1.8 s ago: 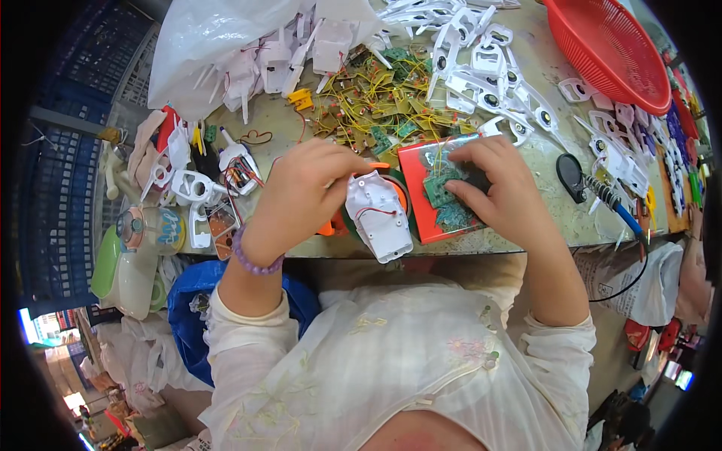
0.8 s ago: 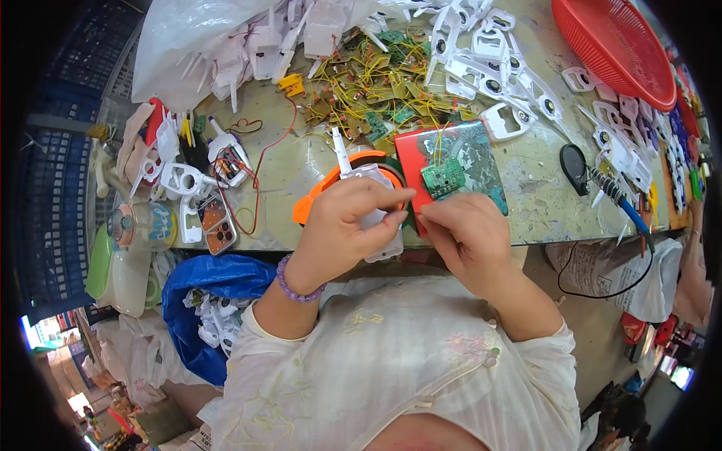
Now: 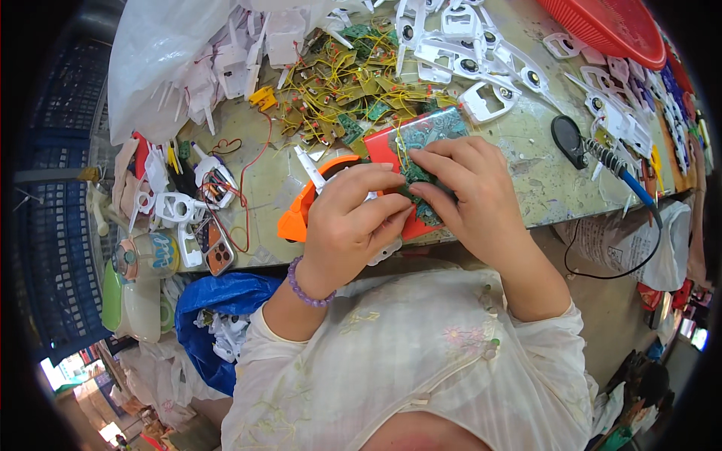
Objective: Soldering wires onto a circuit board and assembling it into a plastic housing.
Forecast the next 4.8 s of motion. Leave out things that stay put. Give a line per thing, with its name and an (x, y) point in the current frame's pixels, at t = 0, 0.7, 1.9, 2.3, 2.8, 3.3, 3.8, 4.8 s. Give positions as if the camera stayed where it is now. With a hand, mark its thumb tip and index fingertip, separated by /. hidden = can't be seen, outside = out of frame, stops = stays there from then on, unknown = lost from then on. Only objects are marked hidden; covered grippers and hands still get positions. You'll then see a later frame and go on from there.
green circuit board with yellow wires: (416, 168) (417, 176) hidden hidden (416, 179) (415, 176) (409, 181) (413, 174)
blue and black soldering iron: (609, 160) (609, 160) (484, 264) (484, 264) (507, 261) (428, 133) stops
right hand: (422, 188)/(420, 157) (628, 182)/(637, 184) (519, 321)/(523, 293) (512, 320)/(520, 294) (499, 323)/(526, 303) (432, 186)/(426, 163) stops

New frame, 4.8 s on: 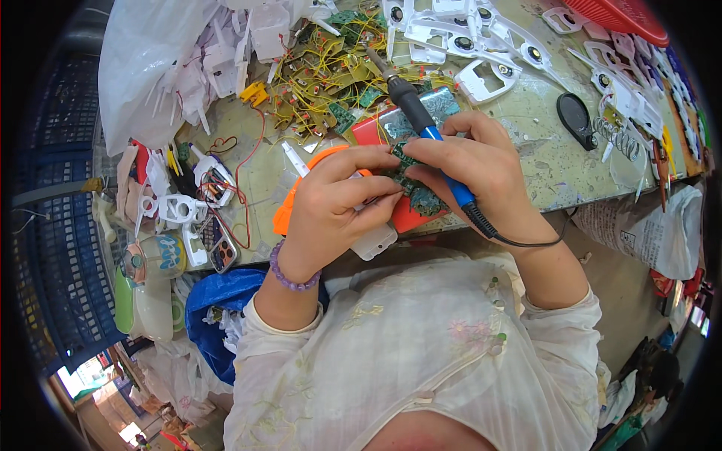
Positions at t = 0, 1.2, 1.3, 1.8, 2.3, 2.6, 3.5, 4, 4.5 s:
green circuit board with yellow wires: (404, 161) (406, 166) (406, 167) (406, 167) (407, 168) (411, 167) (405, 167) (365, 172) (342, 196)
blue and black soldering iron: (417, 114) (504, 235) (504, 235) (502, 236) (510, 251) (535, 243) (631, 154) stops
left hand: (389, 197)/(394, 188) (389, 200)/(393, 190) (389, 201)/(393, 191) (389, 201)/(393, 190) (393, 200)/(392, 191) (394, 197)/(394, 188) (395, 196)/(385, 177) (384, 188)/(365, 140) (345, 223)/(331, 174)
right hand: (422, 171)/(416, 150) (560, 264)/(543, 241) (559, 263)/(542, 240) (551, 267)/(538, 245) (558, 296)/(542, 261) (580, 285)/(570, 252) (627, 174)/(640, 170) (484, 203)/(488, 175) (391, 154)/(377, 144)

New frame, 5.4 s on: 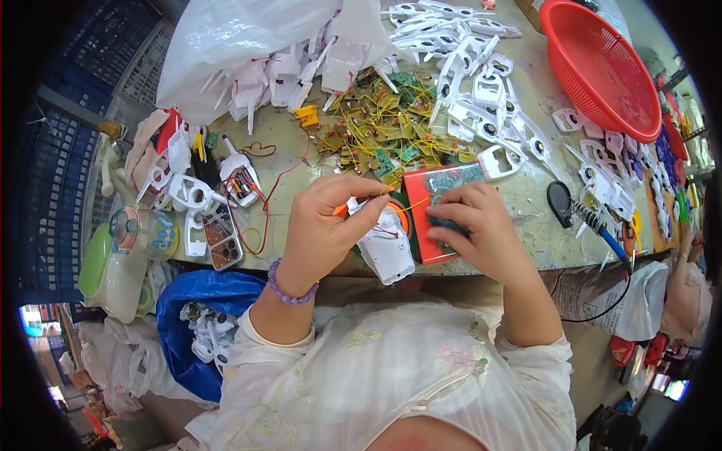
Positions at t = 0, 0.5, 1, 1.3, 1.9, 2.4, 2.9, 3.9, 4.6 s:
blue and black soldering iron: (599, 229) (599, 229) (599, 229) (599, 229) (599, 229) (599, 229) (599, 229) (591, 305) (523, 278)
white housing front with speaker: (476, 122) (476, 122) (476, 122) (476, 122) (469, 122) (446, 206) stops
left hand: (380, 203)/(379, 191) (365, 197)/(370, 178) (380, 210)/(383, 194) (383, 215)/(383, 201) (359, 196)/(358, 189) (430, 236)/(428, 231) (431, 237)/(428, 239) (429, 239)/(424, 234) (428, 238)/(422, 237)
right hand: (434, 236)/(434, 207) (410, 219)/(411, 208) (404, 204)/(398, 180) (409, 205)/(409, 186) (510, 152)/(511, 154) (439, 278)/(447, 280) (567, 260)/(587, 257) (638, 359)/(627, 335) (573, 339)/(566, 300)

